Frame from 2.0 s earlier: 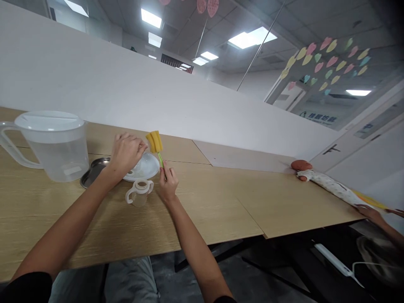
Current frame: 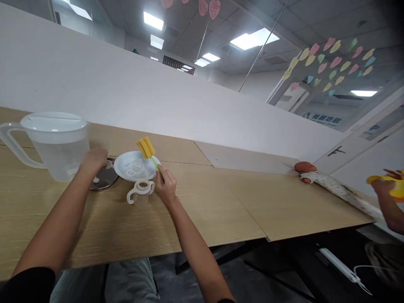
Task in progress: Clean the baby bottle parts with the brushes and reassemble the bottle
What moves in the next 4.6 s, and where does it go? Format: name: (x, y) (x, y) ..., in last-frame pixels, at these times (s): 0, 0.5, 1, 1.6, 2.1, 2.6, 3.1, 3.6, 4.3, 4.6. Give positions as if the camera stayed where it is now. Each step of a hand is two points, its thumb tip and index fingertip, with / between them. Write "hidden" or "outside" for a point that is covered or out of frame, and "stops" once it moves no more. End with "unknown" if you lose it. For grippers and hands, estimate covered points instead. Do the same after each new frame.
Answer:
yellow sponge brush with green handle: (151, 156) (152, 155) (156, 155) (149, 159) (151, 160) (152, 162) (162, 155) (159, 156) stops
clear dome bottle cap: hidden hidden hidden (131, 144) (140, 149) (140, 153) (107, 148) (108, 168) hidden hidden
left hand: (107, 166)/(105, 162) (133, 159)/(130, 158) (141, 167)/(137, 162) (124, 137)/(131, 143) (147, 146)/(147, 144) (147, 145)/(142, 150) (108, 150)/(113, 143) (106, 167)/(116, 154) (133, 168)/(131, 168) (133, 173)/(132, 171)

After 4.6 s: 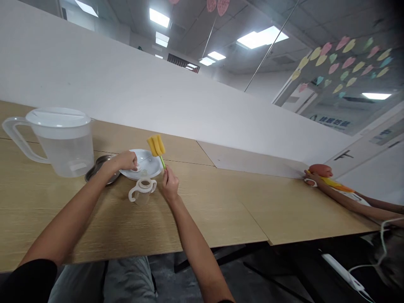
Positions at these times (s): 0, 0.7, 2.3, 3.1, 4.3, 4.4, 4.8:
clear disc insert with white center: (134, 169) (144, 145) (120, 145) (109, 164) hidden hidden hidden
clear silicone nipple: hidden hidden hidden hidden (143, 161) (143, 155) (143, 141)
left hand: (135, 171)/(134, 169) (147, 151)/(151, 126) (119, 151)/(123, 141) (113, 164)/(110, 157) (147, 164)/(148, 164) (149, 158)/(148, 157) (148, 142)/(145, 139)

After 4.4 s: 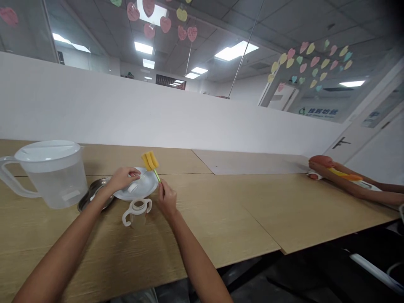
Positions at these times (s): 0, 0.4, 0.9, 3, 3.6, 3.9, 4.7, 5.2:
yellow sponge brush with green handle: (153, 169) (151, 170) (151, 171) (148, 175) (150, 173) (149, 174) (148, 175) (143, 180)
clear silicone nipple: (136, 174) (134, 161) (139, 159) hidden hidden hidden hidden hidden
white screw collar ring: (133, 188) (133, 188) (133, 188) (133, 188) (133, 188) (133, 184) (128, 175) (130, 157)
left hand: (142, 177)/(142, 176) (138, 162)/(136, 159) (138, 160)/(135, 157) unknown
right hand: (160, 185)/(157, 179) (158, 186)/(155, 180) (157, 188)/(154, 181) (157, 190)/(154, 184) (158, 189)/(155, 183) (158, 189)/(155, 183) (156, 190)/(154, 183) (152, 191)/(150, 186)

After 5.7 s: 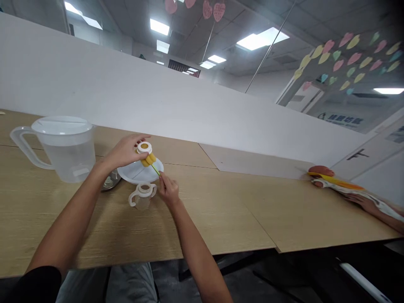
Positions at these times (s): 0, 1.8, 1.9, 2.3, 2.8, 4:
yellow sponge brush with green handle: (153, 167) (155, 161) (156, 162) (156, 161) (156, 161) (149, 155)
clear baby bottle with white handles: (143, 197) (143, 197) (143, 197) (143, 197) (142, 197) (168, 169)
white screw collar ring: (145, 148) (110, 182) (109, 183) stops
left hand: (148, 153)/(151, 139) (118, 185)/(117, 177) (113, 187)/(114, 179) (114, 180)/(112, 173) (145, 207)/(149, 193) (169, 182)/(168, 167)
right hand: (160, 179)/(157, 171) (162, 178)/(161, 172) (161, 178)/(160, 172) (162, 177)/(160, 172) (163, 177)/(161, 172) (161, 181)/(162, 184)

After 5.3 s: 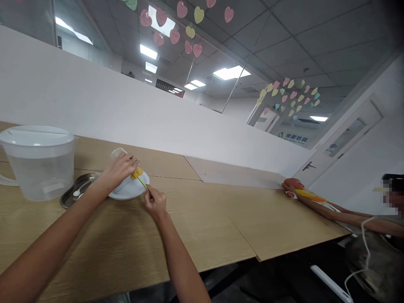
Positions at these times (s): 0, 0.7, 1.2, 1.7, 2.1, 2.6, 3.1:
yellow sponge brush with green handle: (141, 179) (136, 177) (137, 177) (143, 181) (146, 171) (154, 182) hidden
clear baby bottle with white handles: (124, 162) (125, 164) (121, 163) (110, 158) (99, 152) (120, 160) (137, 201)
left hand: (133, 166)/(135, 166) (129, 171)/(136, 167) (120, 168)/(131, 165) unknown
right hand: (147, 191)/(144, 185) (146, 191)/(143, 185) (147, 190)/(143, 186) (147, 189)/(145, 186) (155, 187)/(152, 185) (159, 190)/(158, 190) (154, 194)/(154, 194)

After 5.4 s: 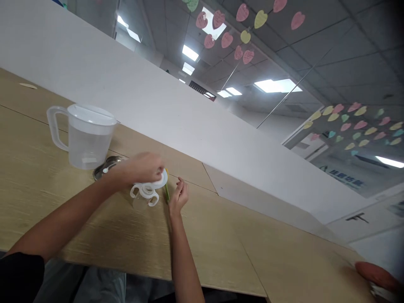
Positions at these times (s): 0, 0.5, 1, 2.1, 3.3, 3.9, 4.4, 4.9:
clear silicone nipple: hidden hidden (121, 161) (135, 136) (163, 144) stops
thin wire straw brush: (149, 173) (149, 173) (149, 173) (144, 174) (207, 144) (203, 145) (202, 147) (204, 149)
left hand: (155, 172)/(154, 176) (133, 165)/(131, 167) (114, 174)/(117, 170) (127, 144)/(129, 146) (160, 145)/(163, 143) stops
right hand: (180, 185)/(176, 180) (168, 187)/(172, 177) (176, 183)/(176, 180) (150, 170)/(148, 172) (182, 144)/(181, 138) (179, 145)/(179, 137) (179, 145)/(177, 139) (180, 146)/(178, 140)

